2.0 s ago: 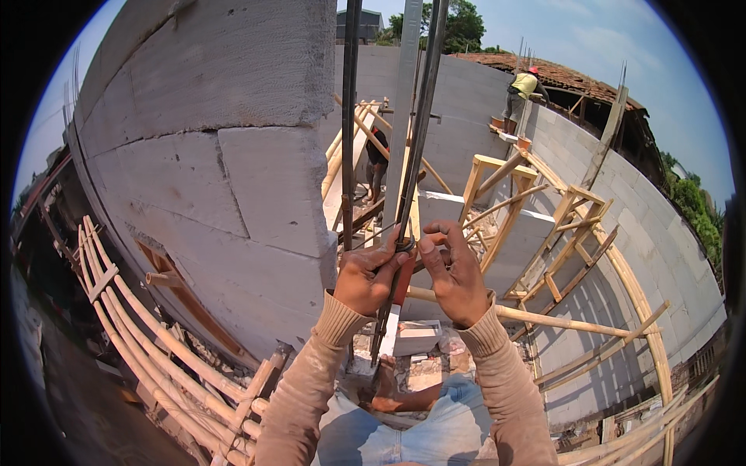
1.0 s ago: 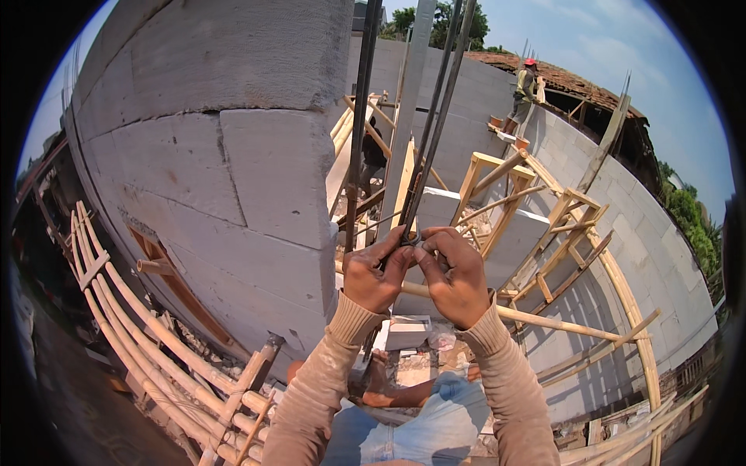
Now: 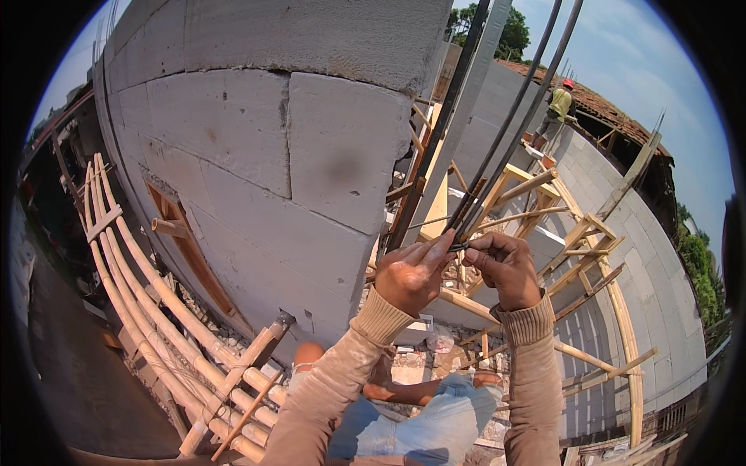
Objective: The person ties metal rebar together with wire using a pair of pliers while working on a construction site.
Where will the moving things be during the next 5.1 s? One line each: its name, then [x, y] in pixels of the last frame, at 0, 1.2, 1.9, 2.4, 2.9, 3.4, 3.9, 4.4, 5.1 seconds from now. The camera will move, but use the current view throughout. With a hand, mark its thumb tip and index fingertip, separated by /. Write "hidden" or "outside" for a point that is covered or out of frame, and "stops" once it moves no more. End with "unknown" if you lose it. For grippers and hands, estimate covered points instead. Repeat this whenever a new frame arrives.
thin tie wire: [463, 247] [455, 230] [448, 241] [453, 243] [453, 240] [465, 237] [462, 236] [478, 240] [472, 251]
rectangular steel stirrup: [434, 225] [434, 216] [435, 222] [439, 221] [440, 225] [444, 228] [444, 230] [453, 226] [442, 230]
left hand: [444, 257]/[451, 229] [430, 240]/[441, 215] [440, 244]/[448, 205] [446, 239]/[454, 212] [440, 238]/[442, 224] [448, 240]/[451, 221] [446, 241]/[450, 221] [459, 243]/[459, 225] [460, 255]/[461, 229]
right hand: [469, 252]/[471, 250] [462, 237]/[460, 238] [456, 252]/[461, 254] [457, 253]/[460, 253] [459, 256]/[458, 249] [477, 257]/[474, 236] [472, 260]/[471, 231] [483, 256]/[482, 239] [471, 269]/[472, 264]

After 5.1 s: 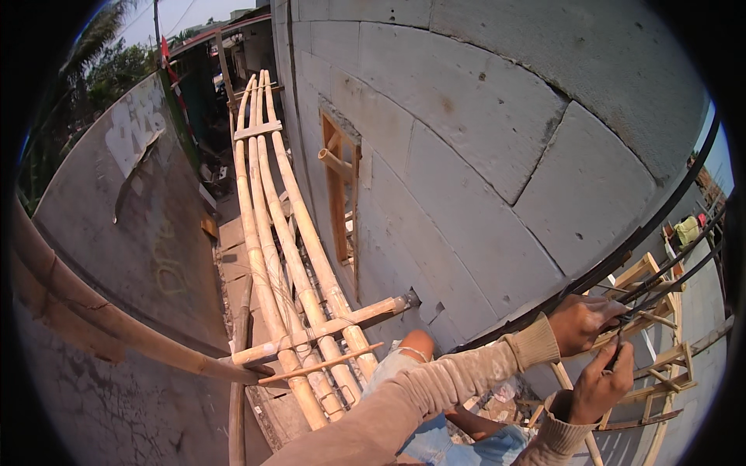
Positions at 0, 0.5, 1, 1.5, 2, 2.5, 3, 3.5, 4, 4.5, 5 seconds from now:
thin tie wire: [620, 330] [618, 329] [618, 329] [619, 331] [615, 328] [612, 325] [613, 332] [616, 319] [607, 331] [614, 318] [615, 312]
rectangular steel stirrup: [608, 299] [596, 299] [593, 300] [598, 303] [589, 300] [611, 298] [613, 294] [619, 301] [620, 300] [616, 296] [615, 290]
left hand: [609, 328]/[623, 307] [546, 314]/[546, 295] [549, 318]/[555, 292] [554, 317]/[561, 296] [552, 321]/[554, 296] [616, 303]/[615, 303] [616, 314]/[612, 318] [623, 303]/[618, 297] [624, 303]/[620, 300] [620, 304]/[615, 302] [617, 300]/[615, 299]
right hand: [612, 344]/[614, 340] [609, 344]/[612, 337] [608, 344]/[613, 336] [614, 343]/[618, 335] [605, 341]/[612, 333] [602, 341]/[612, 330] [607, 344]/[606, 339] [608, 331]/[610, 336] [628, 336]/[633, 323] [609, 338]/[618, 329] [614, 333]/[622, 328]

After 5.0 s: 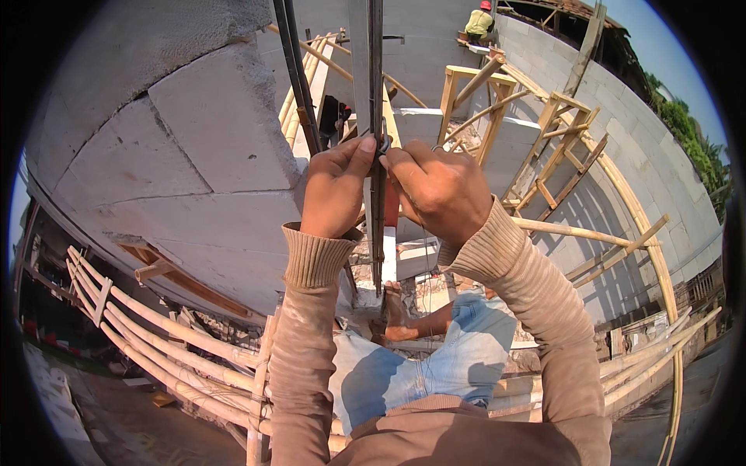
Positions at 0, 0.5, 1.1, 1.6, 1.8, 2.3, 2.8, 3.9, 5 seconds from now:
thin tie wire: [382, 155] [388, 165] [393, 161] [376, 145] [373, 136] [371, 134] [366, 135] hidden hidden
rectangular steel stirrup: [366, 137] [364, 148] [362, 139] [358, 134] [356, 132] [359, 126] [356, 129] [329, 157] hidden
left hand: [372, 145]/[381, 141] [370, 169]/[373, 140] [378, 150]/[380, 146] [372, 142]/[374, 142] [361, 135]/[364, 135] [356, 129]/[357, 131] [347, 133]/[350, 135] [307, 172]/[323, 170] [387, 286]/[385, 283]
right hand: [398, 173]/[399, 161] [387, 167]/[389, 168] [407, 172]/[392, 188] [394, 166]/[398, 151] [388, 169]/[395, 157] [381, 150]/[383, 154] [366, 160]/[367, 166] [387, 211]/[380, 223] [408, 243]/[405, 248]

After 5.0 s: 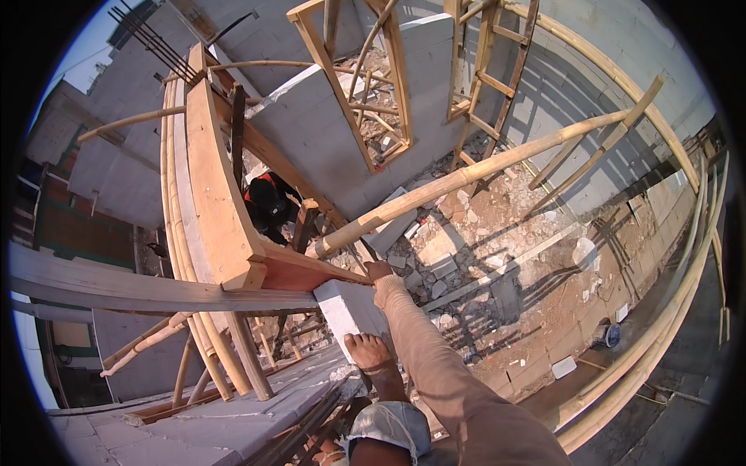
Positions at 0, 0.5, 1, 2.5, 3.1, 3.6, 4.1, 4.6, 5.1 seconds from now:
left hand: [368, 336]/[365, 330] [361, 344]/[355, 334] [364, 342]/[358, 334] [344, 360]/[344, 353] unknown
right hand: [364, 266]/[365, 271] [370, 282]/[373, 285] [366, 279]/[371, 280] [310, 335]/[309, 314] [316, 339]/[307, 330] unknown

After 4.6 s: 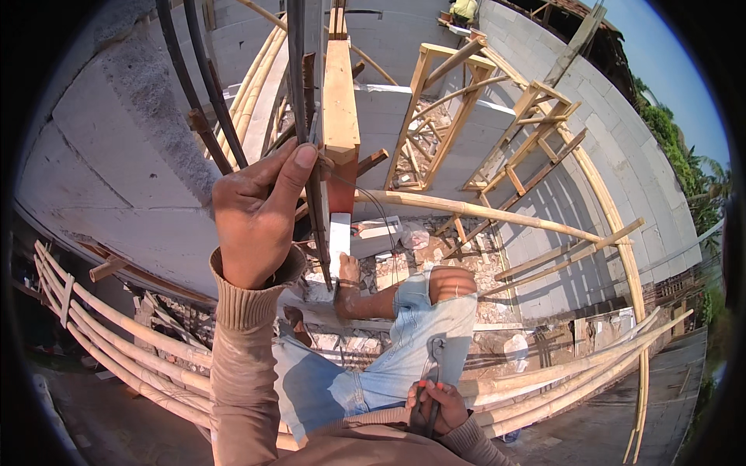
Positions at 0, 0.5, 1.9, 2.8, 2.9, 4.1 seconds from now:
pliers with black and orange handles: [430, 382] [480, 310] [407, 200] [419, 191] [417, 187] [433, 173]
thin tie wire: [340, 172] [327, 167] [324, 155] [333, 154] stops
rectangular steel stirrup: [310, 140] [305, 130] [298, 135] [283, 139] [284, 137] [298, 132]
left hand: [309, 155]/[313, 147] [299, 144]/[305, 139] [311, 144]/[321, 146] [315, 143]/[329, 168] [316, 144]/[329, 163] [321, 158]/[321, 145]
right hand: [428, 387]/[418, 389] [479, 315]/[477, 310] [441, 241]/[400, 225] [437, 249]/[434, 179] [439, 243]/[435, 170] [483, 231]/[492, 158]

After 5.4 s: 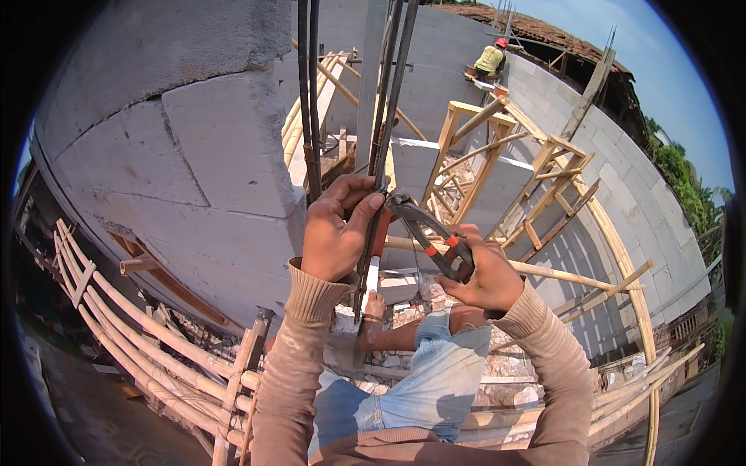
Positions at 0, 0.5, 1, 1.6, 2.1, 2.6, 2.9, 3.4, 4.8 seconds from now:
pliers with black and orange handles: [434, 239] [460, 217] [443, 239] [422, 241] [440, 240] [459, 220] [461, 220] [469, 232] hidden
thin tie wire: [388, 197] [393, 193] [393, 198] [388, 197] [392, 195] [394, 188] [404, 197] [415, 220] hidden
rectangular steel stirrup: [362, 175] [366, 173] [365, 175] [361, 174] [364, 174] [364, 173] [353, 192] stops
left hand: [377, 197]/[373, 187] [382, 189]/[377, 186] [383, 190]/[380, 186] [378, 192]/[377, 189] [382, 188]/[380, 186] [375, 195]/[369, 180] [423, 246]/[410, 224] [420, 234]/[429, 234] [359, 308]/[352, 305]
right hand: [440, 282]/[448, 240] [486, 246]/[498, 204] [462, 265]/[453, 274] [440, 261]/[422, 257] [456, 301]/[454, 260] [482, 252]/[492, 225] [490, 249]/[494, 223] [486, 266]/[490, 257] [488, 395]/[508, 384]

